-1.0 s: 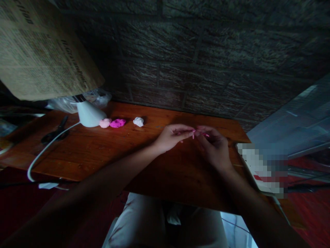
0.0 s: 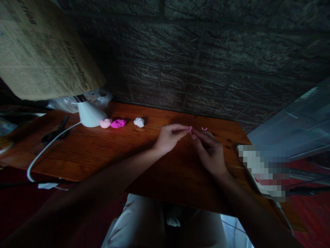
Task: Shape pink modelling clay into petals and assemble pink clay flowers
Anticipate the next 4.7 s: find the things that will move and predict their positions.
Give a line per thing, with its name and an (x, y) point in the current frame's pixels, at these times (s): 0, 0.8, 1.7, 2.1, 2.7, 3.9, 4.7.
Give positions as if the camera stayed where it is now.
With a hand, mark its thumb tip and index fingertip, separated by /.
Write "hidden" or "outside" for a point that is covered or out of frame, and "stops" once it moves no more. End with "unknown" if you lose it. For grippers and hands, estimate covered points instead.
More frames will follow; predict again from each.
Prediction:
left hand: (191, 131)/(191, 129) (193, 131)/(191, 128) (194, 133)/(195, 129) (195, 134)/(194, 132) stops
right hand: (193, 137)/(188, 130) (196, 135)/(192, 128) (196, 135)/(192, 134) (195, 135)/(194, 134) (195, 136)/(193, 135) (193, 137)/(193, 134) (194, 138)/(195, 137)

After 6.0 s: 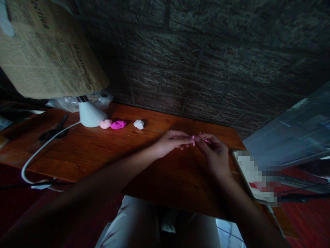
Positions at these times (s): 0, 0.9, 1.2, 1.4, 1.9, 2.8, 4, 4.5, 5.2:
small rolled pink clay flower bud: (193, 140) (193, 140) (193, 140) (192, 139) (192, 138) (194, 136) (192, 135) (181, 150) (183, 153)
small pink clay lump: hidden hidden hidden hidden (177, 139) (177, 139) hidden (179, 138) (190, 139)
left hand: (195, 141)/(194, 143) (196, 142)/(194, 143) (195, 143)/(194, 141) (194, 142)/(194, 141) (192, 140)/(192, 140) (193, 140)/(195, 138) (193, 138)/(193, 137) (180, 142)/(180, 139) (190, 144)/(191, 138)
right hand: (195, 139)/(197, 138) (194, 140)/(197, 139) (196, 138)/(196, 139) (195, 138)/(193, 140) (193, 139)/(192, 140) (196, 138)/(195, 140) (190, 141)/(189, 138) (183, 152)/(180, 153) (193, 140)/(186, 140)

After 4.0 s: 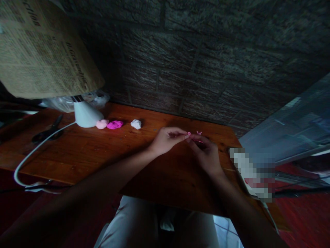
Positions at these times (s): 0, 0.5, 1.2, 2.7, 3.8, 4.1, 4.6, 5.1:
small rolled pink clay flower bud: (189, 134) (178, 149) stops
small pink clay lump: hidden (176, 137) (186, 138) (188, 139) (187, 136) (188, 134) (185, 132) (184, 135)
left hand: (190, 138)/(190, 136) (177, 141)/(178, 138) (186, 143)/(188, 137) (190, 143)/(188, 138) (190, 142)/(188, 138) (190, 138)/(190, 136) (187, 135)/(186, 133) (184, 139)/(186, 134)
right hand: (187, 141)/(186, 137) (180, 152)/(177, 153) (190, 139)/(183, 140) (189, 140)/(189, 142) (190, 140)/(186, 140) (191, 141)/(187, 140) (188, 138)/(185, 139) (189, 138)/(184, 138)

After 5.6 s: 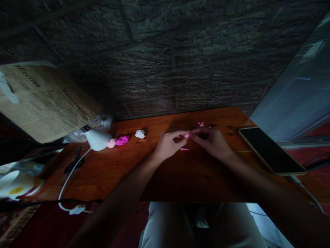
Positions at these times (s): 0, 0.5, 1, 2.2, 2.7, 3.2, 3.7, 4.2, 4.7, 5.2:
small pink clay lump: (187, 136) (186, 137) (183, 130) (173, 135) (168, 134) hidden hidden hidden hidden hidden
tiny pink clay petal piece: hidden hidden (188, 133) (203, 129) (245, 132) (177, 126) (181, 130) stops
left hand: (186, 139)/(190, 133) (186, 140)/(190, 137) (187, 133)/(185, 129) (174, 138)/(176, 139) (169, 136)/(170, 137) (177, 130)/(179, 127) (179, 131)/(182, 131) stops
right hand: (190, 135)/(188, 136) (190, 139)/(187, 141) (187, 137)/(188, 137) (202, 131)/(199, 131) (244, 135)/(240, 134) (175, 129)/(174, 129) (180, 128)/(178, 132) (181, 129)/(181, 129) stops

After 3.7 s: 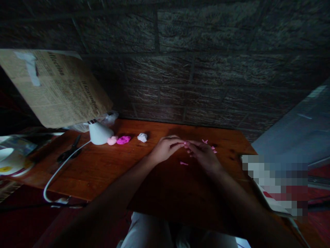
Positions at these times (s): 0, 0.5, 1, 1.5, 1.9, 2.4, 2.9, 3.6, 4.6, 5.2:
left hand: (184, 145)/(186, 145) (182, 143)/(184, 144) (184, 143)/(186, 143) (184, 143)/(186, 144) (184, 146)/(187, 147) (176, 138)/(178, 139) (166, 141)/(169, 144) (167, 143)/(171, 145) (169, 143)/(171, 146) (185, 144)/(186, 142)

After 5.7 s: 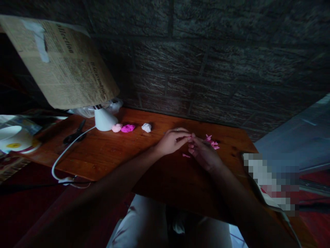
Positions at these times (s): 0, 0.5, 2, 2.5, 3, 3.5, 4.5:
left hand: (191, 139)/(193, 138) (184, 134)/(188, 134) (188, 137)/(194, 134) (188, 139)/(194, 134) (189, 141)/(195, 135) (189, 141)/(194, 134) (192, 135)/(191, 136)

